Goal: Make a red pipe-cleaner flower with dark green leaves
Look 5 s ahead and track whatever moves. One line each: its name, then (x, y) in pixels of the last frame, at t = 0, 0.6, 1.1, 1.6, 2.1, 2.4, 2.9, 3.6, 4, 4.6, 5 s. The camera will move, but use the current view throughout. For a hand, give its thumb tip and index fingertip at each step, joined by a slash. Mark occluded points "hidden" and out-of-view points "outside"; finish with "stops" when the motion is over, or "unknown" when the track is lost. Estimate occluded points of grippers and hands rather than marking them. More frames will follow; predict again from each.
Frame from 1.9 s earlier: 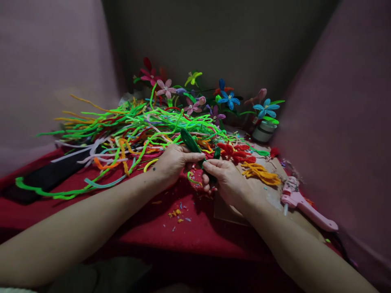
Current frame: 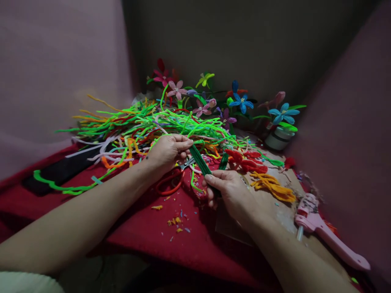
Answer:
dark green pipe-cleaner leaf: (200, 163) (202, 162) (202, 164) (204, 165) (207, 180) (207, 180) (211, 174) (214, 164) (213, 161) (221, 167) (216, 166)
left hand: (197, 144)/(191, 147) (202, 148)/(205, 152) (202, 149)/(191, 155) (203, 157)/(207, 149) (204, 182)/(207, 187) (206, 180)/(201, 188) (203, 171)/(201, 175) (206, 168)/(204, 171) (206, 164)/(205, 168) (211, 168)/(212, 172) (210, 167)/(210, 171)
right hand: (203, 177)/(204, 187) (204, 177)/(203, 186) (204, 177)/(205, 184) (206, 179)/(207, 185) (203, 185)/(207, 192) (204, 187)/(208, 193) (211, 182)/(210, 178) (217, 171)/(221, 173) (215, 170)/(213, 172) (215, 173)/(217, 172) (218, 173)/(213, 180)

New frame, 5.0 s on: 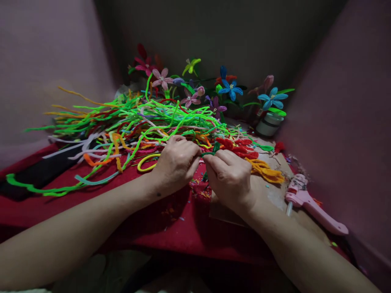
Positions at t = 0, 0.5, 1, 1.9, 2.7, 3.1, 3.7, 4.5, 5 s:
dark green pipe-cleaner leaf: (205, 154) (203, 166) (203, 169) (186, 133) (189, 140) (193, 146) stops
left hand: (200, 155)/(200, 159) (196, 160)/(198, 170) (197, 162)/(199, 167) (205, 146)/(198, 159) (204, 149)/(195, 156) (195, 140)/(188, 146) (183, 129)/(177, 135) (198, 138)/(181, 151) (187, 127)/(185, 135)
right hand: (208, 160)/(203, 168) (204, 164)/(207, 166) (199, 167)/(202, 172) (200, 157)/(202, 162) stops

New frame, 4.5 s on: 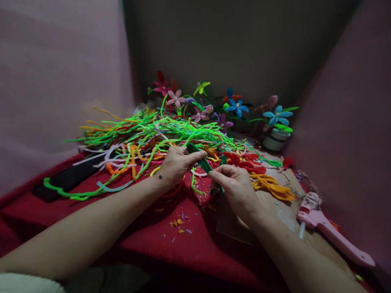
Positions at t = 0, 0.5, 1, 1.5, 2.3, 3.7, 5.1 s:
dark green pipe-cleaner leaf: (201, 160) (203, 158) (203, 159) (197, 152) (199, 151) (200, 150) (212, 170)
left hand: (208, 152)/(193, 164) (199, 142)/(196, 149) (200, 143)/(196, 147) (214, 161)/(207, 171) (215, 168)/(209, 173) (214, 167)/(208, 168) (215, 174)/(214, 172)
right hand: (209, 171)/(212, 182) (210, 170)/(213, 179) (210, 170)/(212, 180) (211, 169)/(209, 177) (211, 174)/(211, 177) (209, 171)/(206, 182) (194, 262)/(196, 251)

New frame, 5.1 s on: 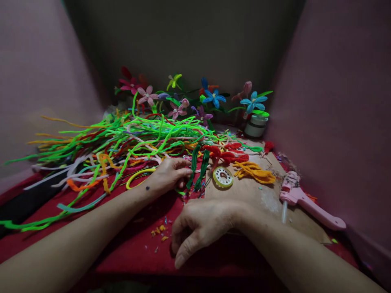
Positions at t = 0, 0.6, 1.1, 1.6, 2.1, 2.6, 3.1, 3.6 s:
pile of multicolored pipe cleaners: (119, 144) (119, 144) (119, 144) (119, 144) (119, 144) (125, 141) (126, 141) (132, 141)
left hand: (195, 171)/(195, 169) (194, 170)/(195, 173) (196, 179)/(199, 181) (194, 177)/(197, 178) (81, 135)/(74, 128) (93, 143)/(85, 131) (103, 144)/(102, 139) (123, 163)/(120, 163)
right hand: (175, 271)/(180, 258) (257, 181)/(230, 194) (293, 115)/(267, 128) outside (77, 262)/(108, 255) (85, 249)/(114, 253) (89, 239)/(117, 247) (91, 239)/(119, 249)

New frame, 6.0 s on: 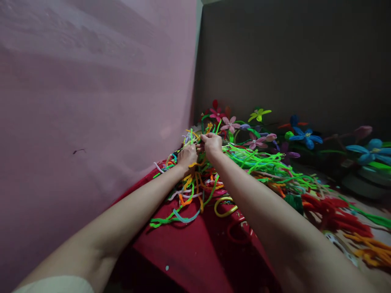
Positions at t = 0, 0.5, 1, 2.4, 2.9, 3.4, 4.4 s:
pile of multicolored pipe cleaners: (211, 161) hidden hidden (203, 159) (214, 163) (213, 161) (215, 167)
dark green pipe cleaner: hidden (243, 107) (212, 164) (212, 164) (245, 161) (234, 160) (246, 155)
right hand: (201, 135)/(201, 138) (258, 97)/(252, 100) (200, 137)/(210, 142) (207, 138)/(208, 135) (237, 145)/(231, 141) (231, 162)/(224, 157) (239, 151)/(233, 147)

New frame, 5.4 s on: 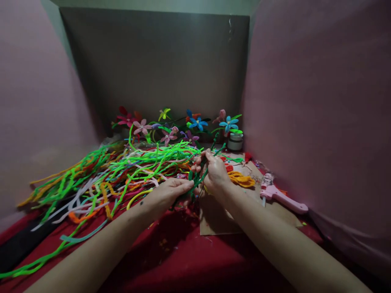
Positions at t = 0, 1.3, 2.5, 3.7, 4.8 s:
dark green pipe cleaner: (203, 173) (201, 172) (200, 174) (198, 204) (187, 208)
dark green pipe cleaner: (198, 181) (199, 176) (201, 177) (202, 211) (191, 217)
left hand: (195, 182)/(200, 196) (191, 186)/(189, 201) (187, 188)/(190, 198) (174, 167)/(176, 167) (163, 164)/(168, 160)
right hand: (207, 149)/(204, 154) (222, 136)/(224, 135) (214, 145)/(213, 145) (178, 172)/(176, 175) (173, 169)/(169, 174)

